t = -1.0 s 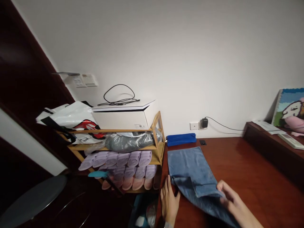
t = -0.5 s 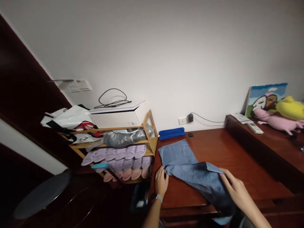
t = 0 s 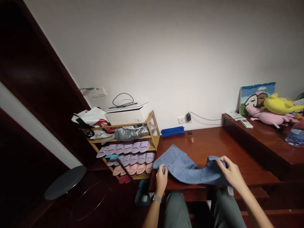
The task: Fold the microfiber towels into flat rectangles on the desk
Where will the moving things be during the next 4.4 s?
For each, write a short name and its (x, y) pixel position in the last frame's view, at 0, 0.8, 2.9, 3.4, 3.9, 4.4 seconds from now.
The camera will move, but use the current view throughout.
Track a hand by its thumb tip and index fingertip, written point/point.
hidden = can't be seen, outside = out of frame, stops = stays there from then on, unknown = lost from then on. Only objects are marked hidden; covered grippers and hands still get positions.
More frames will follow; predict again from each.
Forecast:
gray-blue towel with white lettering: (185, 170) (185, 178) (193, 169) (193, 169) stops
left hand: (165, 167)/(165, 165) (166, 184)/(165, 185) (158, 151)/(159, 152) (163, 151)/(164, 148) (166, 154)/(167, 150) (161, 156)/(162, 153)
right hand: (217, 159)/(219, 165) (227, 163)/(228, 166) (226, 143)/(227, 146) (218, 146)/(217, 144) (218, 150)/(217, 146) (222, 151)/(223, 147)

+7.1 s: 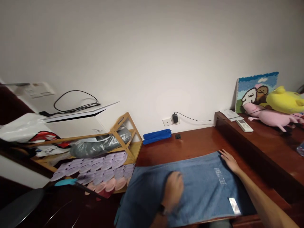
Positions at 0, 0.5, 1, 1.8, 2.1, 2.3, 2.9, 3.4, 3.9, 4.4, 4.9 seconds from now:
gray-blue towel with white lettering: (188, 189) (183, 190) (176, 193) (155, 204) (151, 207) (150, 206) outside outside outside (179, 187) (180, 183)

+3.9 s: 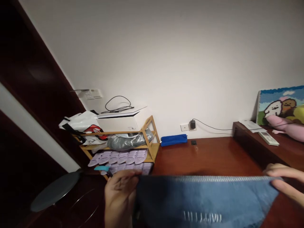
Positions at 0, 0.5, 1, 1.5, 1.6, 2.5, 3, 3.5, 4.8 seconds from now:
gray-blue towel with white lettering: (204, 201) (197, 188) (198, 185) (198, 184) (199, 184) (199, 189) (198, 190) (198, 187) (202, 197)
left hand: (137, 173)/(133, 172) (174, 159)/(174, 160) (174, 169)/(173, 172) (174, 204)/(175, 209) (174, 206)/(176, 210) (180, 204)/(183, 199) (187, 201)/(185, 188) (187, 194)/(184, 182) (190, 183)/(189, 175)
right hand: (260, 175)/(259, 169) (208, 156)/(208, 157) (219, 164)/(218, 166) (228, 205)/(230, 212) (231, 205)/(232, 211) (223, 205)/(221, 195) (211, 200)/(214, 188) (206, 190)/(208, 179) (209, 174)/(210, 166)

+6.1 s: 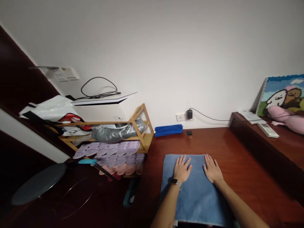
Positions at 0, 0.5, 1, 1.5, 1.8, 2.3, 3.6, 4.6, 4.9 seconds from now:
gray-blue towel with white lettering: (196, 187) (192, 183) (192, 183) (192, 183) (192, 183) (191, 186) (215, 208) (215, 141) (219, 142)
left hand: (190, 164)/(189, 157) (175, 160)/(174, 153) (183, 174)/(181, 164) (197, 193)/(197, 180) (175, 195)/(175, 182) (164, 219)/(169, 209) (168, 183)/(173, 179) (203, 152)/(206, 154) (200, 158)/(204, 154)
right hand: (204, 164)/(205, 155) (203, 162)/(204, 153) (201, 173)/(203, 163) (204, 187)/(206, 175) (205, 188)/(206, 176) (227, 225)/(217, 211) (289, 197)/(272, 185) (243, 151)/(239, 149) (240, 159)/(238, 154)

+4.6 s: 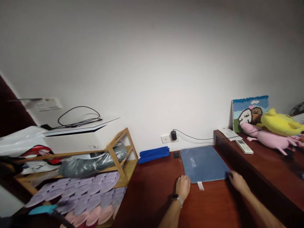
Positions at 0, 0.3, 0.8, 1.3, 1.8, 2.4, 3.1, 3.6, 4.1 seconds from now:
bright blue microfiber towel: (154, 153) (154, 153) (154, 153) (153, 156) (132, 152) outside hidden hidden outside
left hand: (190, 180)/(193, 183) (188, 188)/(191, 183) (139, 207)/(143, 199) (140, 211)/(144, 200) (144, 210)/(146, 198) (146, 216)/(147, 208) outside/(112, 192) (91, 200)/(99, 193) (22, 202)/(38, 196)
right hand: (230, 174)/(227, 173) (230, 184)/(228, 178) (186, 179)/(183, 178) (164, 156)/(163, 154) (140, 121)/(134, 111) (146, 133)/(133, 118) (167, 165)/(162, 161) outside/(142, 219) outside

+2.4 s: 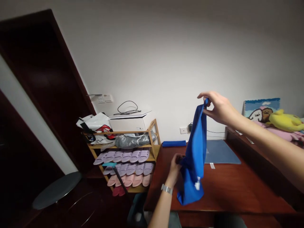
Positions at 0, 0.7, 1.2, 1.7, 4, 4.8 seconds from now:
bright blue microfiber towel: (195, 158) (203, 179) (193, 183) (174, 173) (203, 187) (199, 184)
left hand: (183, 161)/(183, 158) (185, 148)/(182, 132) (184, 127)/(183, 128) (168, 124)/(172, 123) (142, 162)/(139, 168) (165, 169)/(165, 164)
right hand: (203, 107)/(198, 102) (207, 122)/(204, 122) (191, 151)/(192, 147) (180, 219)/(182, 215) (256, 171)/(264, 176) (227, 168)/(227, 164)

